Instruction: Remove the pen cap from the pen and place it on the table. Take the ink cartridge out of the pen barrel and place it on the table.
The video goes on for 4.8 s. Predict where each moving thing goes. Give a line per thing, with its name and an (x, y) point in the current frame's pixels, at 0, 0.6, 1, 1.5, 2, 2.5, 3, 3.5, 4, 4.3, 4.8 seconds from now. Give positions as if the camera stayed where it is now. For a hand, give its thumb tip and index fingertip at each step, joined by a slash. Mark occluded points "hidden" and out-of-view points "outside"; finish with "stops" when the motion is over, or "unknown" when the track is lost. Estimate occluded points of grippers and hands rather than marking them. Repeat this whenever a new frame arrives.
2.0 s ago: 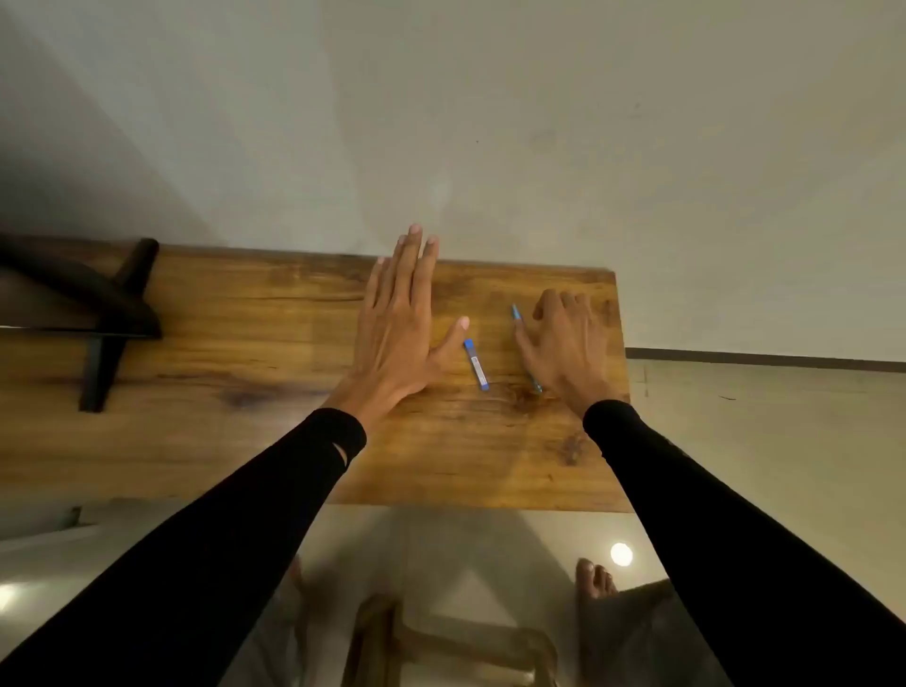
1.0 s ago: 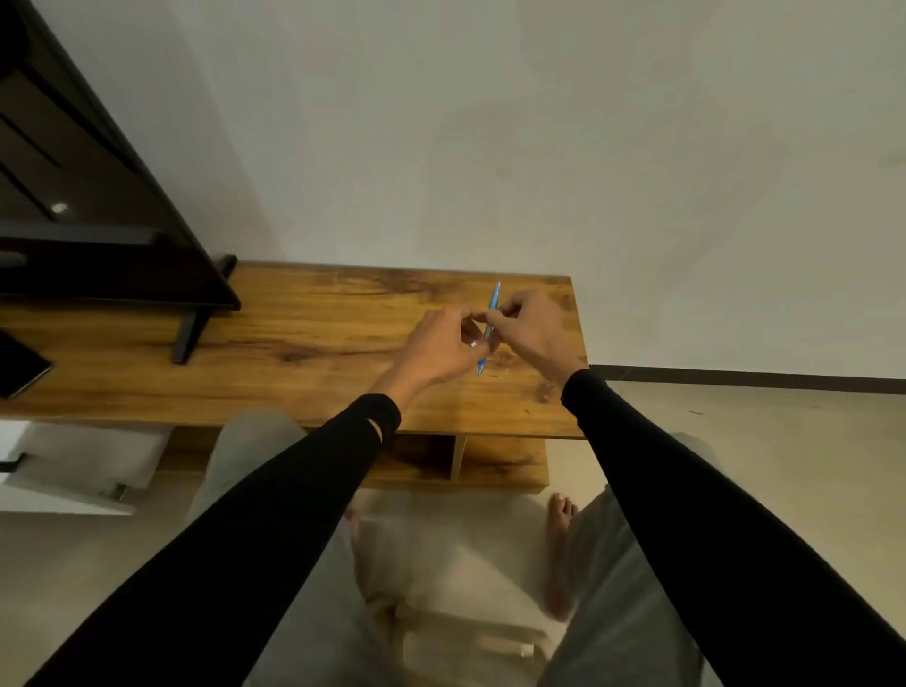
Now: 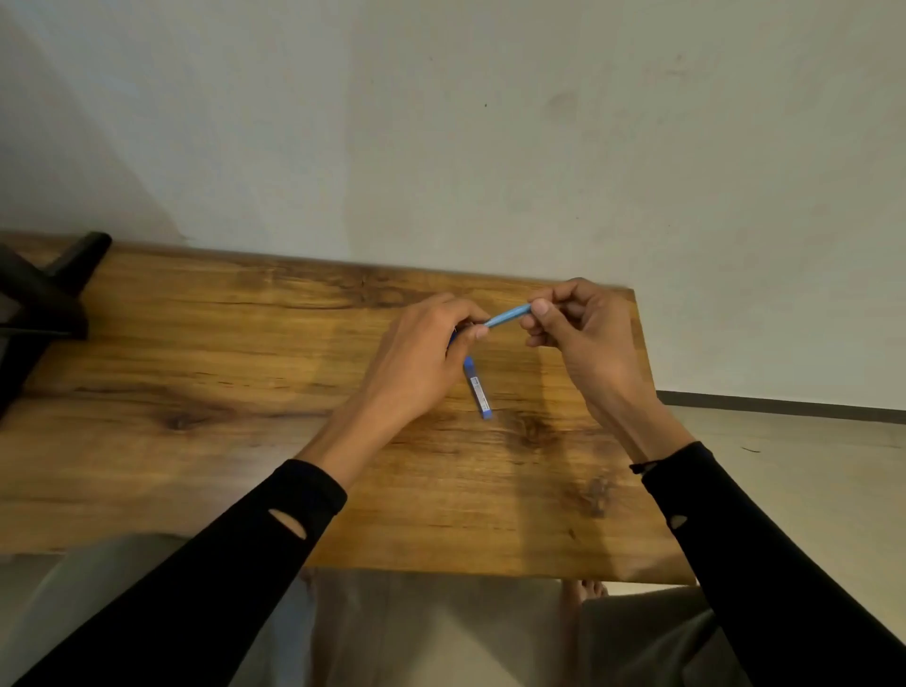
blue mechanical pencil: (490, 323) (456, 313) (474, 321) (459, 326) (434, 338) (438, 327) (446, 320) (446, 320) (446, 320) hidden hidden
clear lead refill tube: (478, 391) (478, 391) (478, 391) (478, 391) (478, 391) (481, 380) (490, 379) (509, 358) (481, 330) (478, 325) (511, 326)
small blue tube cap: (469, 364) (469, 364) (469, 364) (469, 364) (469, 364) (471, 358) (463, 336) (459, 376) stops
tiny translucent pencil end cap: (535, 306) (522, 330) (514, 343) stops
tiny white eraser plug: hidden (498, 293) (515, 307) (526, 331) (537, 353) stops
left hand: (480, 326)/(485, 318) (455, 313)/(458, 307) (470, 326)/(473, 313) (461, 329)/(462, 319) (436, 338)/(432, 322) (461, 328)/(449, 326) (462, 324)/(458, 339) (446, 279)/(459, 306) (343, 285)/(489, 272) (323, 274)/(475, 256) (303, 273)/(456, 245)
right hand: (538, 302)/(534, 303) (513, 353)/(518, 332) (522, 308)/(521, 312) (540, 350)/(551, 361) (559, 312)/(566, 327) (473, 375)/(497, 381) (482, 370)/(500, 374) (498, 350)/(516, 356) (478, 347)/(474, 332) (470, 335)/(475, 326) (510, 340)/(507, 325)

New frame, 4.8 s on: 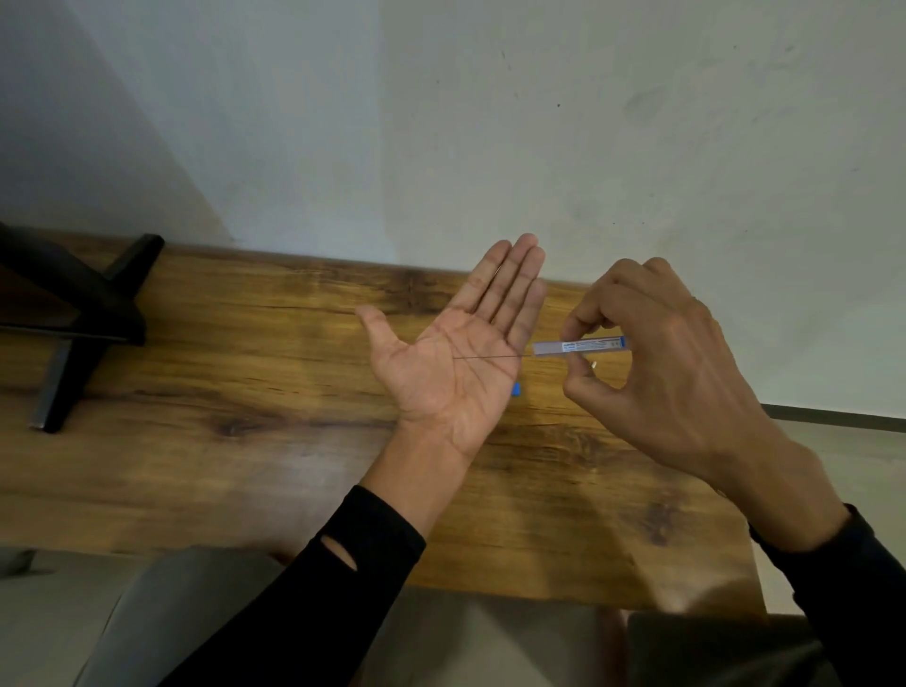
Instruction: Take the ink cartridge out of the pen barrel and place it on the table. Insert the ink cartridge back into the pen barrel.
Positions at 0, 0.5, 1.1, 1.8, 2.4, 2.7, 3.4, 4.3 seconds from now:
blue mechanical pencil: hidden hidden hidden hidden (537, 326) (600, 326) (605, 321) (586, 308)
clear lead refill tube: (580, 346) (574, 394) (570, 401) stops
thin graphite lead: (491, 357) (486, 352) (495, 363) (549, 338) (599, 313) (619, 284) (620, 282) hidden
left hand: (360, 285)/(516, 254) (359, 275)/(512, 248) (388, 277)/(539, 261) (436, 253)/(539, 273) (515, 325)/(517, 325) (568, 330)/(576, 328) (576, 322)/(579, 319) (561, 305)/(566, 303)
right hand: (577, 359)/(576, 344) (561, 400)/(568, 387) (523, 361)/(533, 342) (529, 348)/(530, 350) (615, 287)/(614, 289) (653, 253)/(653, 258) (641, 256)/(641, 262) (626, 302)/(624, 310)

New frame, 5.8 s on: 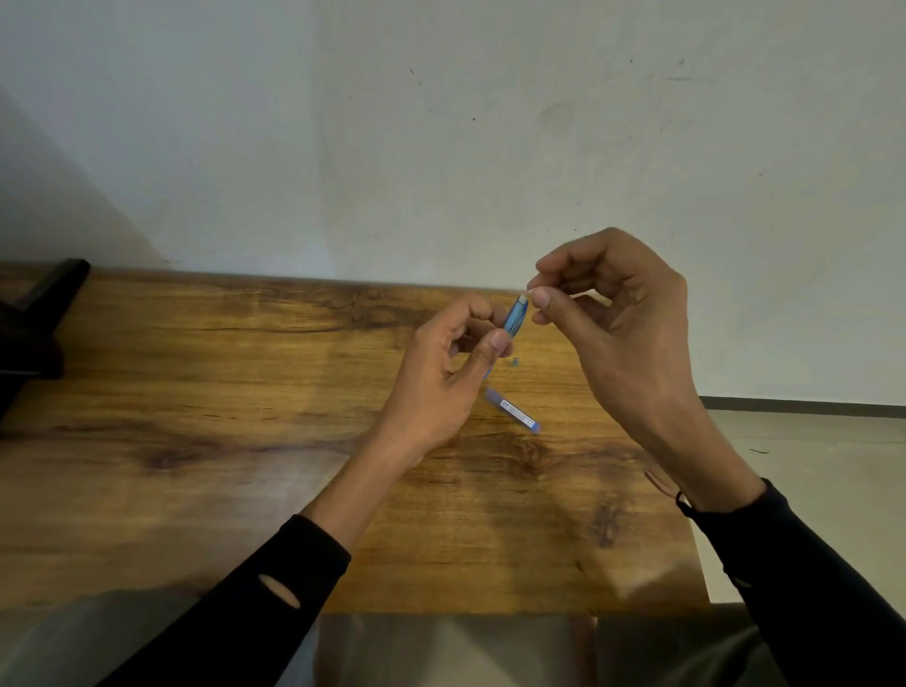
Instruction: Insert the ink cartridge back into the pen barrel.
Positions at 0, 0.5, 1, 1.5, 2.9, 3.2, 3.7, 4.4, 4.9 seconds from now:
blue mechanical pencil: (508, 330) (513, 340) (512, 342) (513, 344) (476, 306) (477, 306) (492, 318) (504, 332) (504, 333)
tiny translucent pencil end cap: (514, 363) (514, 363) (514, 363) (514, 363) hidden hidden (541, 279) (534, 302) (527, 307)
tiny white eraser plug: (527, 295) (534, 308) hidden hidden (488, 272) (490, 269) (509, 290) (527, 304) hidden
left hand: (501, 331)/(506, 327) (512, 336)/(516, 332) (512, 340)/(511, 337) (510, 344)/(510, 342) (476, 302)/(476, 302) (477, 303)/(477, 302) (487, 319)/(488, 317) (498, 334)/(504, 326) (499, 337)/(502, 331)
right hand: (540, 288)/(547, 268) (542, 306)/(542, 288) (545, 312)/(541, 299) (535, 320)/(537, 300) (514, 379)/(509, 374) (520, 366)/(513, 362) (552, 277)/(539, 266) (542, 303)/(538, 265) (532, 310)/(529, 275)

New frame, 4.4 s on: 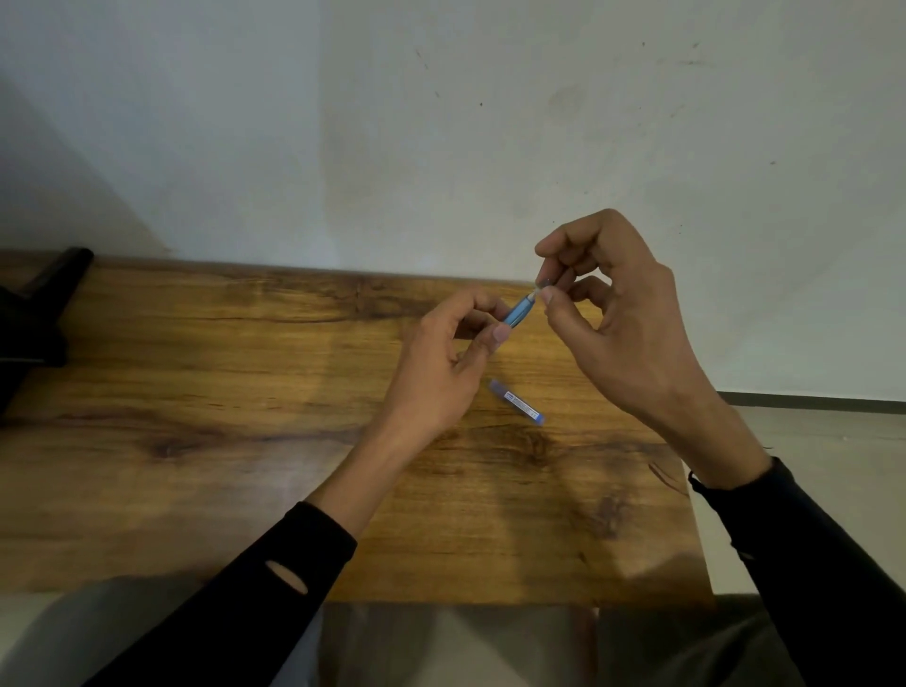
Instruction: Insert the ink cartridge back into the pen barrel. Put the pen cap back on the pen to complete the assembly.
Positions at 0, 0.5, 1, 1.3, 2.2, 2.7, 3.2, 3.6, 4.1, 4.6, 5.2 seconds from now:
blue mechanical pencil: (510, 322) (510, 322) (536, 295) (707, 196) outside outside (851, 0) (822, 28) (813, 31) (810, 15) outside
tiny translucent pencil end cap: (541, 290) (534, 295) (572, 216) (624, 168) outside outside outside outside outside outside outside
left hand: (503, 324)/(509, 315) (504, 326)/(508, 321) (522, 280)/(533, 287) (481, 173)/(496, 182) (507, 86)/(533, 97) (512, 95)/(536, 112) (507, 100)/(531, 114) (510, 107)/(524, 122) (505, 108)/(521, 119) (506, 115)/(518, 123) (506, 119)/(521, 127)
right hand: (549, 292)/(545, 253) (539, 299)/(536, 264) (557, 238)/(531, 258) (804, 48)/(731, 154) outside outside outside outside outside outside outside

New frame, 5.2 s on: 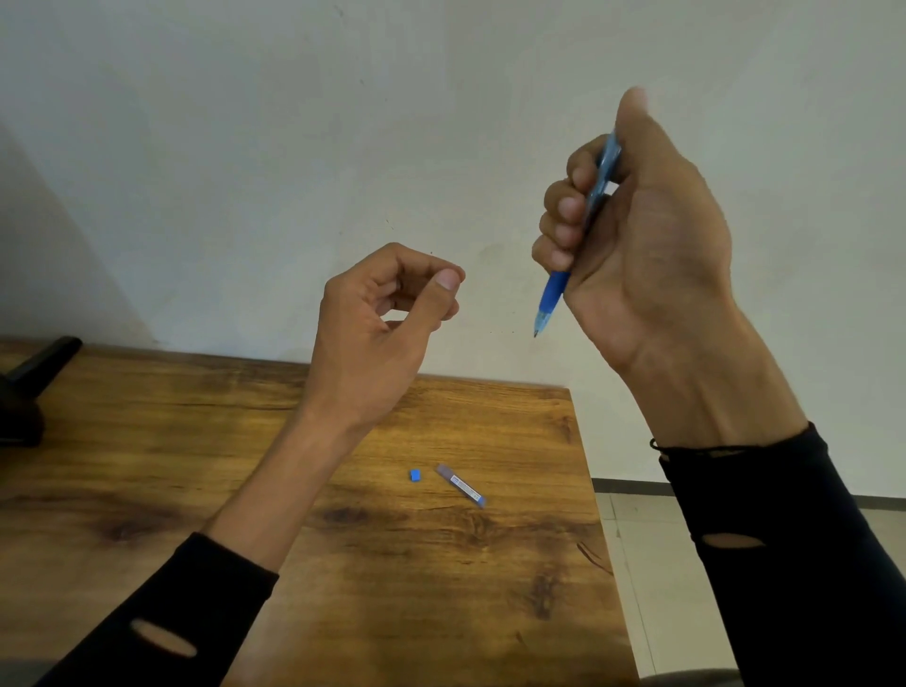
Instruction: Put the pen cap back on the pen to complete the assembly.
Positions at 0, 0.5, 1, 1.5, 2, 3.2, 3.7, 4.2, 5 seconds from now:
blue mechanical pencil: (580, 232) (597, 245) (598, 248) stops
left hand: (442, 277)/(453, 281) (444, 277)/(452, 284) (443, 279)/(451, 284) (443, 279)/(451, 284) (445, 283)/(450, 287) (447, 285)/(453, 288) (446, 283)/(455, 283) (446, 284)/(455, 283) (457, 293)/(458, 288)
right hand: (626, 106)/(591, 185) (638, 140)/(634, 204) (643, 145)/(638, 206) (643, 151)/(637, 208) (643, 150)/(638, 210) (643, 147)/(639, 209) (636, 152)/(636, 209) (637, 156)/(638, 213) (646, 152)/(637, 207)

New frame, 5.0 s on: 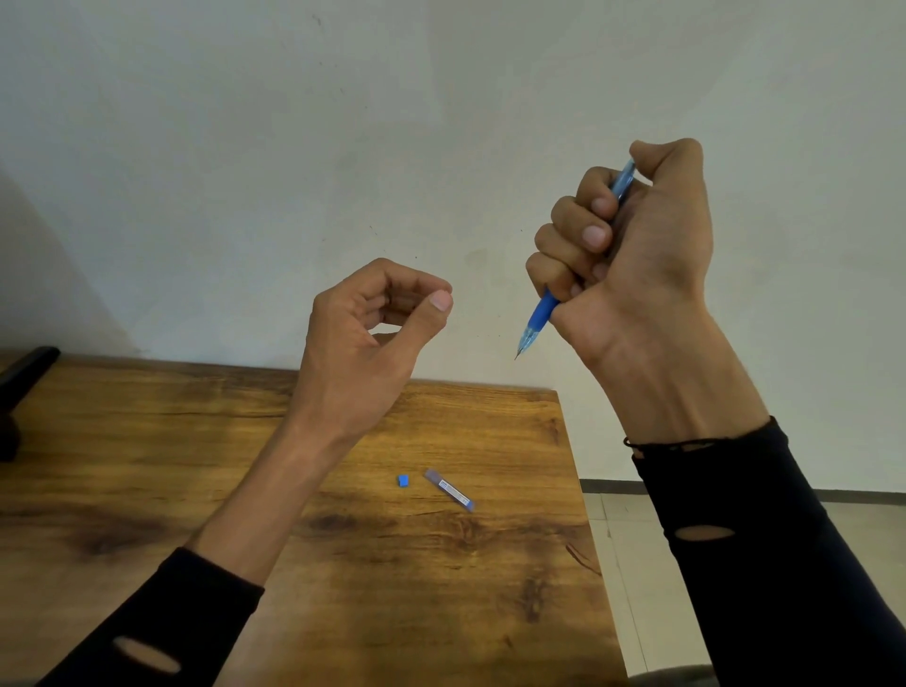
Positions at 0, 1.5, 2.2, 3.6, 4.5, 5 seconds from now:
blue mechanical pencil: (575, 258) (516, 332) (491, 465) stops
clear lead refill tube: (449, 490) (449, 490) (449, 490) (383, 381) (405, 395) (409, 403)
small blue tube cap: (402, 480) (402, 480) (402, 480) (402, 480) (422, 365) (418, 384)
tiny translucent pencil end cap: (631, 164) (514, 260) hidden hidden (466, 419) (466, 419)
left hand: (439, 298)/(441, 293) (440, 320)/(444, 312) (432, 334)/(441, 332) (396, 353)/(388, 364) (414, 391)/(409, 388) (414, 400)/(412, 398)
right hand: (623, 158)/(614, 212) (512, 274)/(497, 285) (460, 425)/(478, 410) (399, 432)/(402, 403) (427, 366)/(434, 359) (426, 382)/(429, 380)

